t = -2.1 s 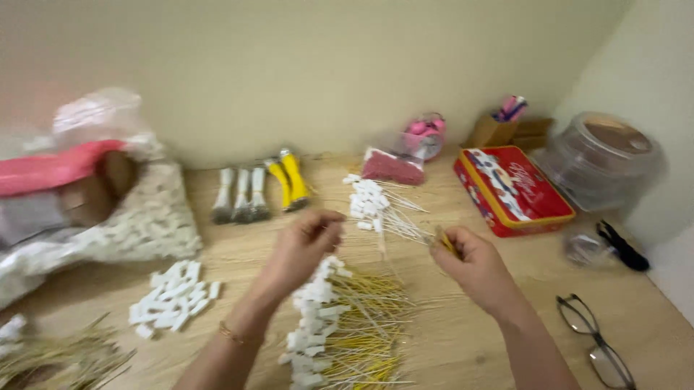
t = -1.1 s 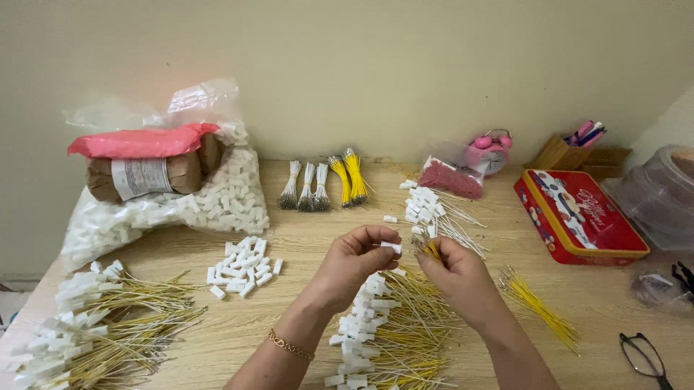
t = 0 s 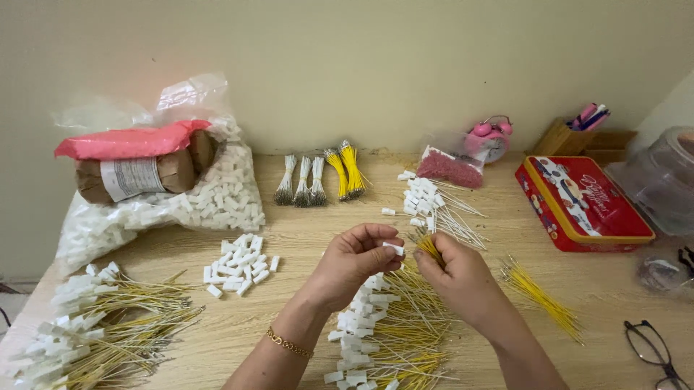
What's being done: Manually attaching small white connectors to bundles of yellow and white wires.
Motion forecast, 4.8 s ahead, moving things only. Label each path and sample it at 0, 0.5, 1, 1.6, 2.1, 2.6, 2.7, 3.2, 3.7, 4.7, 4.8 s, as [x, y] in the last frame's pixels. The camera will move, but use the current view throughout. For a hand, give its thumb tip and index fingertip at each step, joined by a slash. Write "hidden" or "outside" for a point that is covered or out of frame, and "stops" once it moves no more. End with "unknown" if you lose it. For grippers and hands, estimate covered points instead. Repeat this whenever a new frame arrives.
handful of yellow wires: [427, 245] [417, 247] [477, 220] [472, 224] [423, 239] [422, 247] [418, 250] [418, 252] [506, 222] [420, 244] [420, 247]
white connector with white wire: [388, 211] [388, 211] [388, 211] [371, 194] [383, 238] [384, 243] [385, 246] [390, 251] [386, 253] hidden hidden
white connector with white wire: [418, 222] [418, 222] [418, 222] [418, 222] [418, 222] [418, 222] [418, 222] [418, 222] [418, 222] [394, 246] [388, 248]
left hand: [391, 251]/[394, 235] [392, 251]/[395, 242] [383, 250]/[386, 242] [372, 200]/[373, 192] [381, 243]/[386, 230] [381, 250]/[386, 236] [383, 252]/[387, 240] [391, 257]/[395, 247] [379, 266]/[381, 252] [387, 251]/[394, 245] [382, 251]/[389, 243]
right hand: [418, 258]/[424, 267] [414, 259]/[416, 266] [469, 222]/[461, 227] [455, 227]/[451, 225] [410, 249]/[411, 245] [407, 257]/[408, 257] [404, 260]/[410, 266] [410, 262]/[409, 264] [497, 225]/[482, 228] [407, 258]/[403, 254] [402, 258]/[400, 256]

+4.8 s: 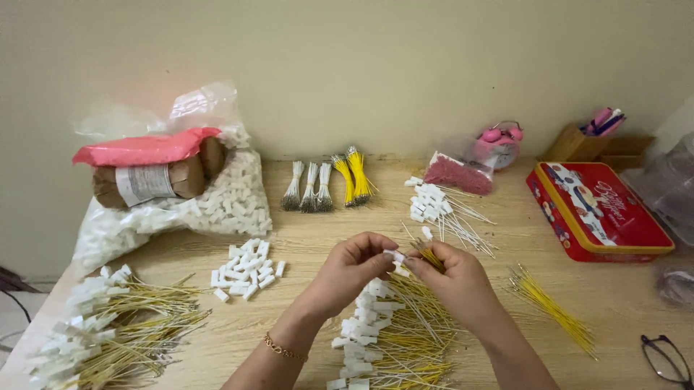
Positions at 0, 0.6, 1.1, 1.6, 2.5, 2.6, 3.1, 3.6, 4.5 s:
handful of yellow wires: [428, 255] [425, 261] [429, 264] [427, 263] [422, 263] [464, 239] [507, 238] [500, 242] [397, 267]
white connector with white wire: [395, 256] [389, 254] [394, 258] [396, 260] [398, 266] [399, 265] [393, 276] hidden hidden
single white wire: [410, 233] [410, 233] [410, 233] [410, 233] [410, 233] [410, 233] [447, 268] [427, 260] hidden
left hand: [390, 259]/[397, 250] [382, 254]/[388, 245] [389, 259]/[395, 250] [393, 263]/[398, 255] [395, 268]/[400, 263] [390, 268]/[394, 263] [425, 251]/[434, 245] [393, 232]/[391, 229] [303, 246]/[302, 248]
right hand: [410, 266]/[408, 264] [414, 271]/[413, 271] [419, 272]/[419, 275] [421, 273]/[421, 275] [418, 266]/[423, 280] [458, 245]/[444, 255] [493, 242]/[489, 243] [485, 248]/[483, 247] [389, 275]/[388, 268]

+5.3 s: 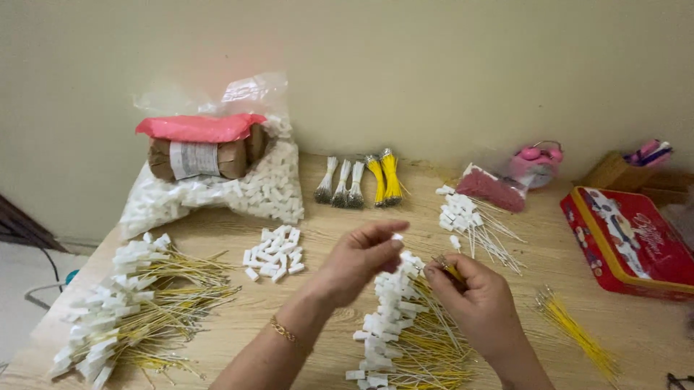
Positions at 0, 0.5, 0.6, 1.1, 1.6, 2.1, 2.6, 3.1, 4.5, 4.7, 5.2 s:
handful of yellow wires: [452, 271] [463, 273] [464, 274] [453, 277] [447, 283] [459, 271] [464, 270] [474, 273] [454, 276] [455, 275] [566, 258]
single white wire: hidden [442, 268] [443, 268] [441, 276] [435, 283] [443, 303] [453, 303] [452, 290] hidden hidden hidden
small white connector: [397, 238] [426, 258] [427, 259] [431, 266] [429, 272] [443, 270] [436, 269] [429, 264] [436, 273] [432, 276] hidden
left hand: [397, 247]/[406, 226] [415, 251]/[414, 245] [416, 253]/[415, 247] [418, 261]/[415, 255] [422, 272]/[416, 266] [438, 273]/[441, 269] [432, 268]/[435, 269] [427, 264]/[432, 259] [434, 274]/[437, 273] [425, 283]/[428, 282] [446, 241]/[453, 235]
right hand: [430, 280]/[425, 277] [452, 283]/[455, 270] [453, 282]/[457, 268] [444, 286]/[443, 277] [439, 289]/[437, 288] [449, 278]/[441, 276] [447, 280]/[442, 277] [454, 282]/[452, 278] [446, 288]/[442, 288] [448, 279]/[453, 301] [557, 261]/[542, 263]

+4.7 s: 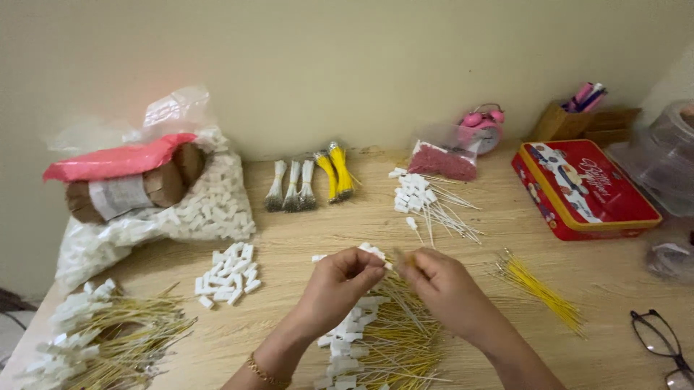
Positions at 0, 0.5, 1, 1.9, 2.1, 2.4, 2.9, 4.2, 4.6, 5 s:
handful of yellow wires: [409, 260] [515, 221] [477, 241] [407, 261] [406, 261] [404, 258] [405, 257] [460, 220] [388, 270] [387, 255]
white connector with white wire: [412, 223] [412, 223] [411, 231] [364, 255] [368, 258] [370, 258] [381, 260] hidden hidden hidden
single white wire: hidden hidden hidden hidden hidden hidden hidden [443, 215] [387, 293] [399, 300]
left hand: [380, 274]/[383, 272] [405, 223]/[412, 215] [410, 238]/[409, 229] [356, 260]/[358, 246] [360, 264]/[364, 253] [363, 264]/[368, 251] [377, 267]/[382, 257] [424, 220]/[421, 217] [365, 276]/[361, 281] [256, 284]/[253, 275]
right hand: [402, 266]/[410, 287] [506, 226]/[494, 230] [457, 250]/[457, 253] [392, 270]/[393, 273] [388, 266]/[389, 270] [391, 267]/[389, 268] [398, 266]/[402, 272] [443, 225]/[445, 217] [380, 282]/[379, 272] [382, 266]/[378, 274]

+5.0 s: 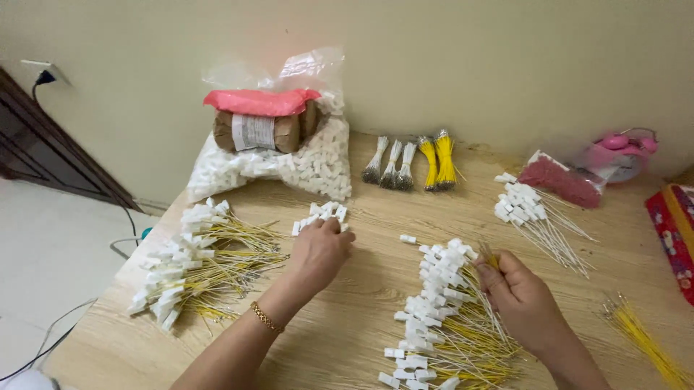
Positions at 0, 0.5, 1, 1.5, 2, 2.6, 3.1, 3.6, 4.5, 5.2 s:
handful of yellow wires: [490, 260] [511, 268] [527, 266] [517, 267] [508, 264] [515, 260] [539, 252] [527, 263] [517, 275] [502, 272]
single white wire: [493, 309] [494, 305] [504, 300] [498, 290] [497, 295] [486, 289] [478, 284] [514, 294] [499, 301] hidden
small white connector: hidden hidden [477, 250] [478, 253] [482, 256] [487, 260] [441, 240] [475, 251] [478, 258] [480, 268]
left hand: [349, 249]/[347, 240] [364, 248]/[364, 243] [467, 235]/[471, 234] [467, 242]/[474, 232] [470, 248]/[476, 241] [482, 257]/[489, 249] [444, 243]/[451, 231] [470, 248]/[476, 238] [477, 258]/[481, 250] [476, 273]/[478, 265]
right hand: [482, 270]/[474, 276] [494, 278]/[484, 272] [507, 273]/[499, 271] [502, 275]/[508, 271] [493, 276]/[495, 269] [501, 268]/[498, 278] [534, 265]/[526, 256] [519, 272]/[514, 261] [502, 280]/[496, 270] [491, 283]/[486, 283]

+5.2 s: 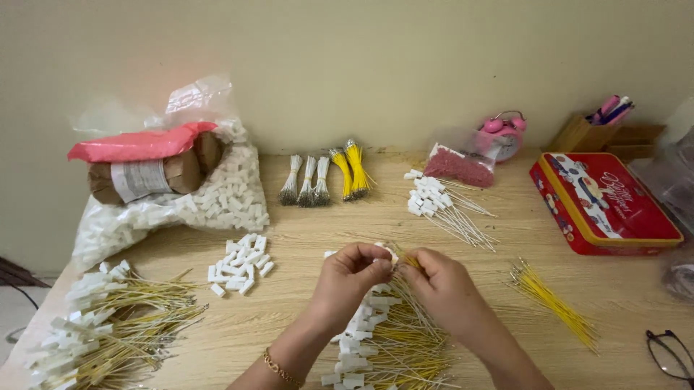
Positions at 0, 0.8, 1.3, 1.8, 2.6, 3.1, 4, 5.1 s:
handful of yellow wires: [410, 260] [532, 216] [504, 218] [452, 222] [433, 236] [421, 238] [465, 214] [432, 231]
bunch of white-wired connectors: [429, 196] [449, 199] [416, 219] [404, 217] stops
white connector with white wire: hidden hidden hidden [391, 202] [389, 228] [394, 232] [387, 260] hidden
left hand: [387, 267]/[388, 259] [451, 201]/[463, 193] [415, 211]/[416, 209] [400, 214]/[396, 200] [384, 228]/[387, 218] [389, 233]/[391, 225] [386, 272]/[392, 260] [392, 234]/[397, 222]
right hand: [402, 272]/[399, 273] [521, 222]/[509, 218] [492, 223]/[481, 219] [429, 226]/[424, 223] [419, 242]/[418, 233] [412, 243]/[407, 235] [468, 217]/[449, 221] [417, 238]/[414, 231]

